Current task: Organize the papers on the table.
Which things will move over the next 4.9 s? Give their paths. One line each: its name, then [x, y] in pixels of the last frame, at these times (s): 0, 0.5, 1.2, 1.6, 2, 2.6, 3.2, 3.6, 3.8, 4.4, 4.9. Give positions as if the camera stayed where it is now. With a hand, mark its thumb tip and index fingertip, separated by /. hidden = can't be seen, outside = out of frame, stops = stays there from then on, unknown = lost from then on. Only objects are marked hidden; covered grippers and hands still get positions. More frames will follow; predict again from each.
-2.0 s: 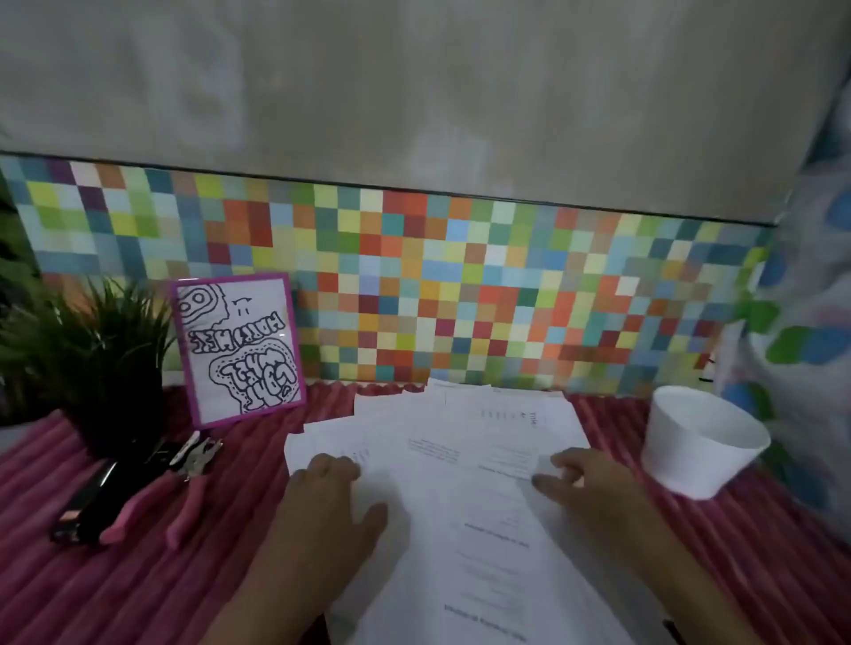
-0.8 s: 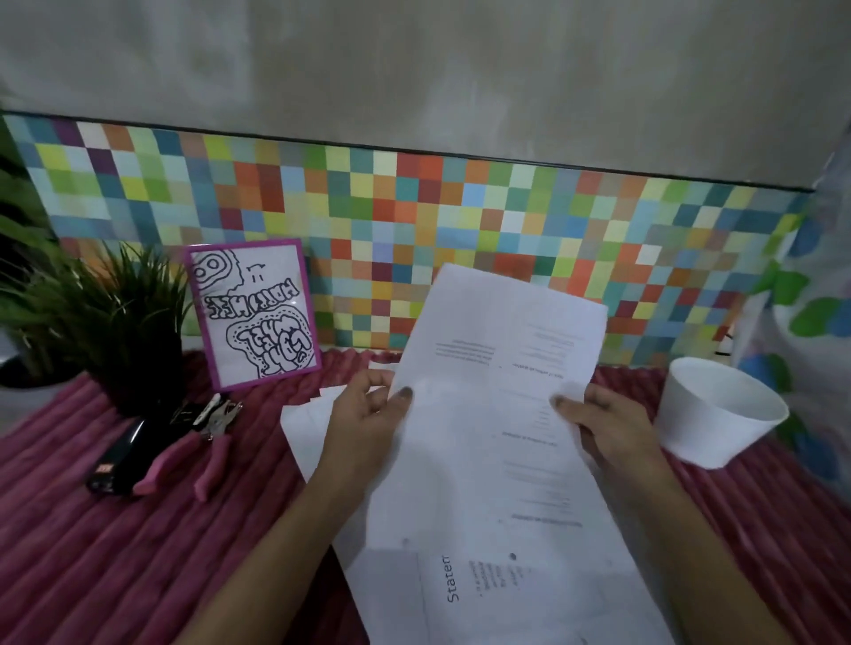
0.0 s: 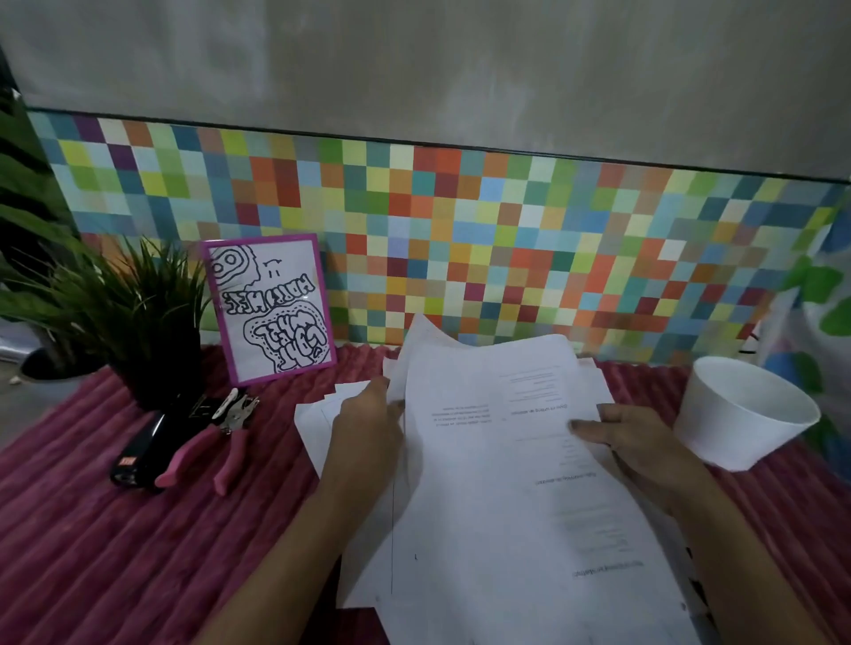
stack of white printed papers: [512, 472] [500, 446] [558, 469] [507, 460] [522, 424] [476, 457] [503, 334] [543, 349] [541, 345] [533, 428] [532, 397]
left hand: [394, 399]/[393, 390] [441, 395]/[433, 362] [425, 452]/[381, 413] [446, 378]/[421, 355] [385, 392]/[353, 364] [371, 387]/[380, 424] [450, 322]/[423, 271] [470, 321]/[448, 285] [440, 356]/[443, 363] [439, 426]/[432, 441] [468, 379]/[459, 345]
right hand: [569, 430]/[566, 430] [555, 406]/[553, 389] [624, 437]/[609, 420] [568, 438]/[558, 426] [589, 412]/[582, 395] [541, 445]/[527, 442] [580, 375]/[579, 350] [608, 372]/[619, 330] [614, 370]/[614, 344] [599, 432]/[594, 427] [587, 398]/[594, 373]

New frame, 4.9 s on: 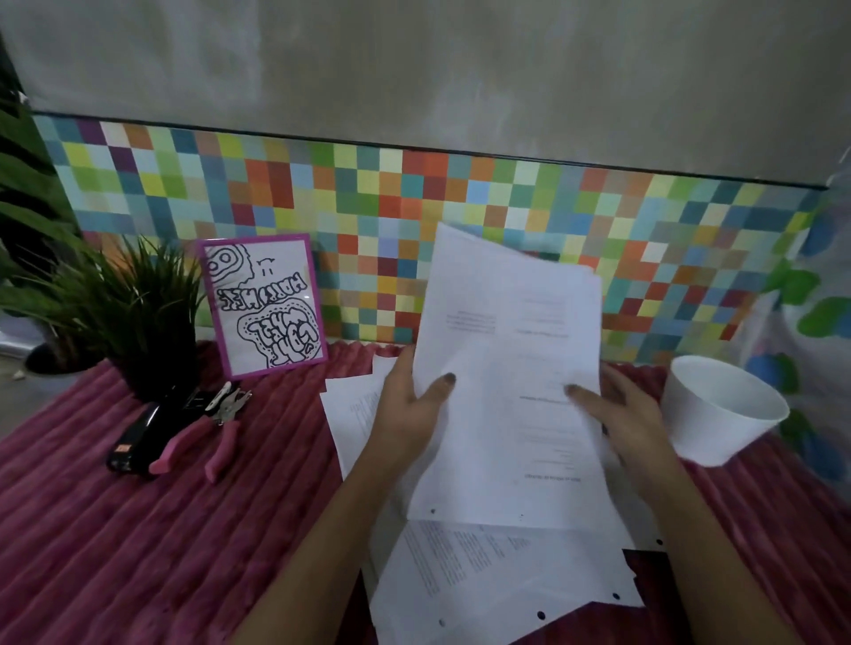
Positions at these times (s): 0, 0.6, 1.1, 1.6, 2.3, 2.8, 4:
stack of white printed papers: [512, 392] [613, 360] [523, 438] [520, 390] [496, 457] [464, 431] [498, 326]
left hand: [450, 375]/[442, 342] [488, 439]/[438, 388] [437, 366]/[437, 398] [458, 374]/[451, 333] [353, 370]/[349, 354] [353, 340]/[366, 348] [424, 341]/[403, 315]
right hand: [565, 394]/[574, 371] [674, 387]/[682, 370] [577, 432]/[572, 419] [573, 397]/[567, 378] [548, 439]/[543, 420] [521, 422]/[516, 399] [561, 368]/[560, 339]

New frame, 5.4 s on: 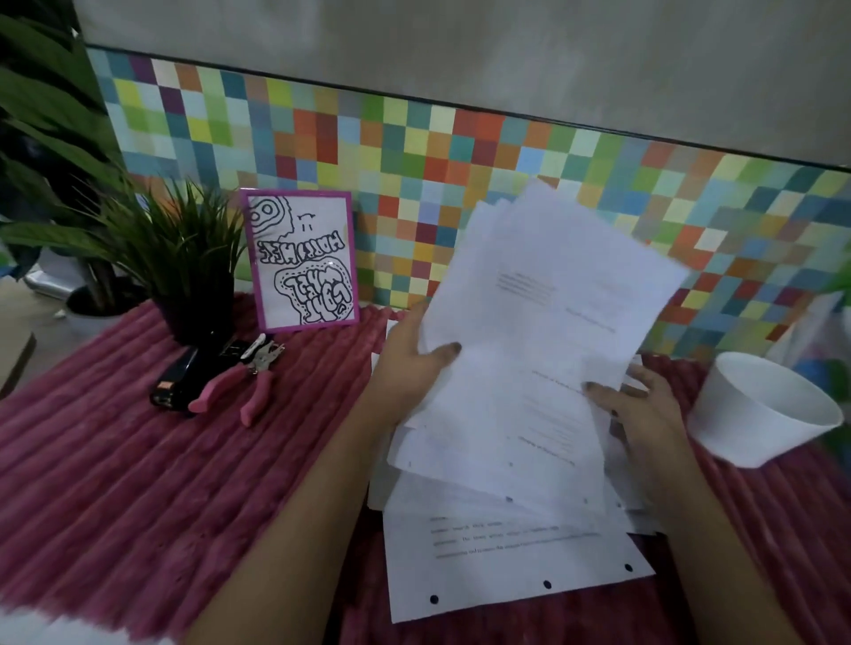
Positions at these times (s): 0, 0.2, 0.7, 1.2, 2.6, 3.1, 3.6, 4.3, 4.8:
stack of white printed papers: [525, 356] [550, 329] [554, 299] [725, 281] [545, 364] [569, 367] [557, 343] [545, 263] [536, 300]
left hand: [454, 348]/[451, 308] [466, 323]/[443, 282] [473, 300]/[448, 263] [486, 396]/[430, 367] [400, 346]/[399, 311] [381, 355]/[390, 324] [393, 329]/[402, 329] [461, 286]/[444, 261] [455, 260]/[432, 236]
right hand: [585, 387]/[605, 366] [613, 366]/[620, 352] [620, 341]/[644, 303] [739, 367]/[750, 343] [714, 367]/[710, 364] unknown

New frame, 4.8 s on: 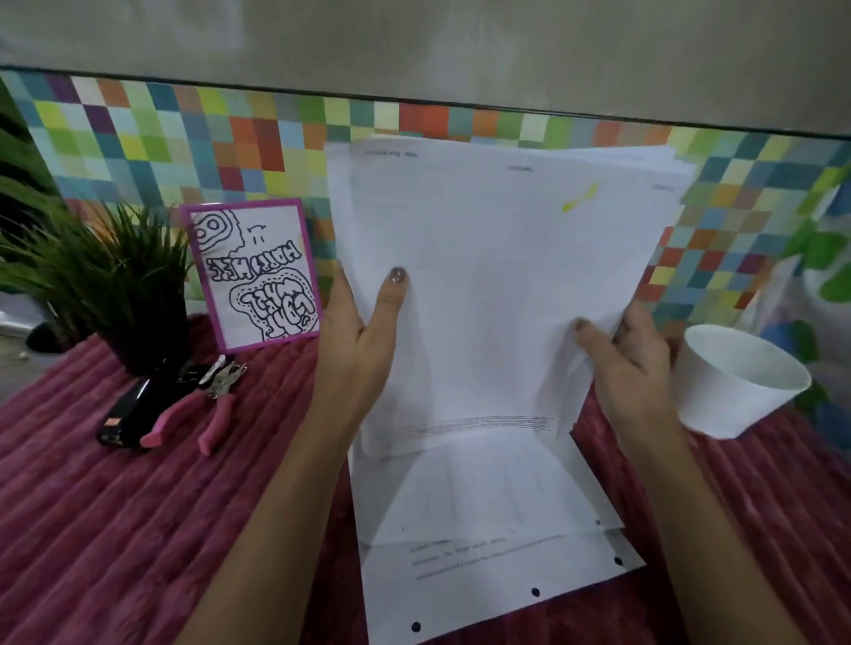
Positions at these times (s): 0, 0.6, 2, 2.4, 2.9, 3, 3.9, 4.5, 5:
stack of white printed papers: [492, 293] [499, 297] [499, 369] [475, 370] [500, 446] [497, 443] [480, 331] [493, 318] [489, 329]
left hand: [400, 259]/[379, 236] [389, 284]/[403, 279] [228, 285]/[241, 286] unknown
right hand: [581, 317]/[585, 293] [566, 331]/[564, 309] [613, 383]/[613, 365] [598, 413]/[595, 405] unknown

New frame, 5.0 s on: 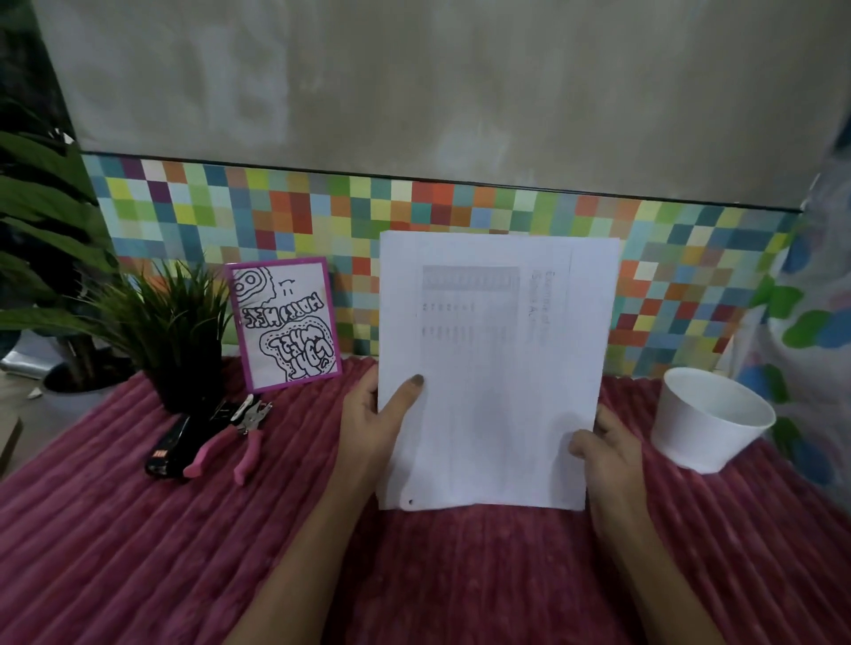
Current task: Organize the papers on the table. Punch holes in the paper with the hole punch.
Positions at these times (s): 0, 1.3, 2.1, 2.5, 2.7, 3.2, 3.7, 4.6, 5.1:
stack of white printed papers: [492, 372] [515, 509] [486, 465] [486, 465] [486, 465] [471, 479] [496, 477] [479, 468] [479, 466]
pink-handled hole punch: [239, 436] [239, 436] [239, 436] [239, 436] [228, 452] [494, 355] [540, 413] [489, 389] [488, 328]
left hand: [415, 380]/[414, 362] [446, 470]/[423, 459] [435, 418]/[421, 414] unknown
right hand: [573, 443]/[557, 411] [597, 514]/[591, 523] [466, 423]/[467, 398] [253, 458]/[191, 432] [250, 469]/[202, 434] [484, 323]/[485, 338] [530, 389]/[529, 369] [463, 390]/[456, 369] [512, 260]/[476, 276]

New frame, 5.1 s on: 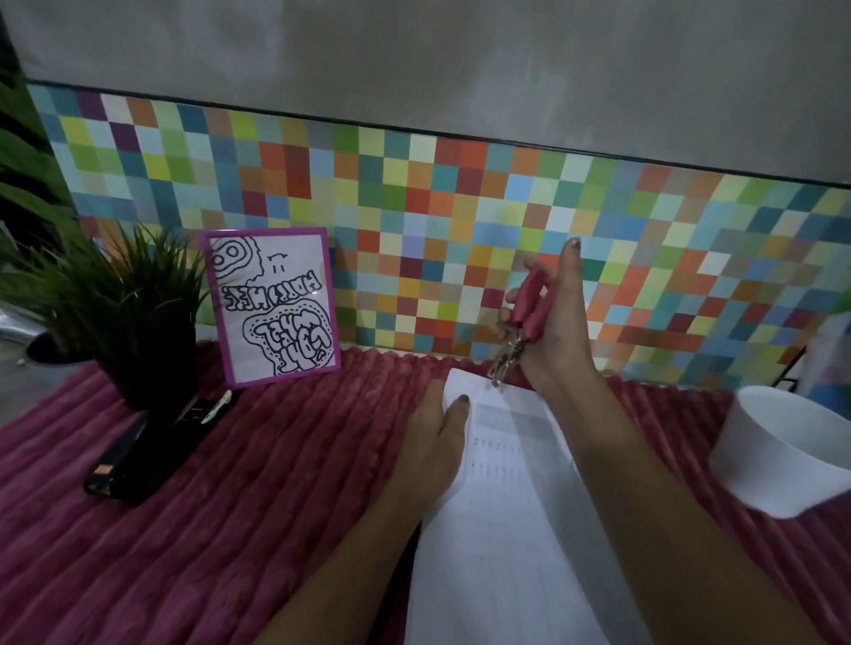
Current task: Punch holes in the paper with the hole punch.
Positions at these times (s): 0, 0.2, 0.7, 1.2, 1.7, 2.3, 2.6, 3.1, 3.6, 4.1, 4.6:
pink-handled hole punch: [521, 326] [505, 328] [485, 328] [482, 328] [485, 332] [482, 336] [539, 348] [552, 346] [550, 348] stops
left hand: [461, 396]/[459, 374] [459, 395]/[458, 373] [459, 393]/[465, 400] [459, 391]/[462, 403] [458, 391]/[467, 405] [449, 390]/[456, 416] [447, 387]/[460, 391] [451, 389]/[460, 396] [454, 390]/[464, 406] [453, 388]/[463, 406] [472, 399]/[463, 376]
right hand: [564, 242]/[512, 261] [557, 259]/[508, 273] [511, 260]/[478, 275] [506, 261]/[474, 280] [506, 271]/[482, 287] [495, 274]/[470, 287] [556, 287]/[528, 303] [576, 285]/[548, 302] [572, 293]/[548, 310] [580, 287]/[542, 300] [581, 293]/[545, 305]

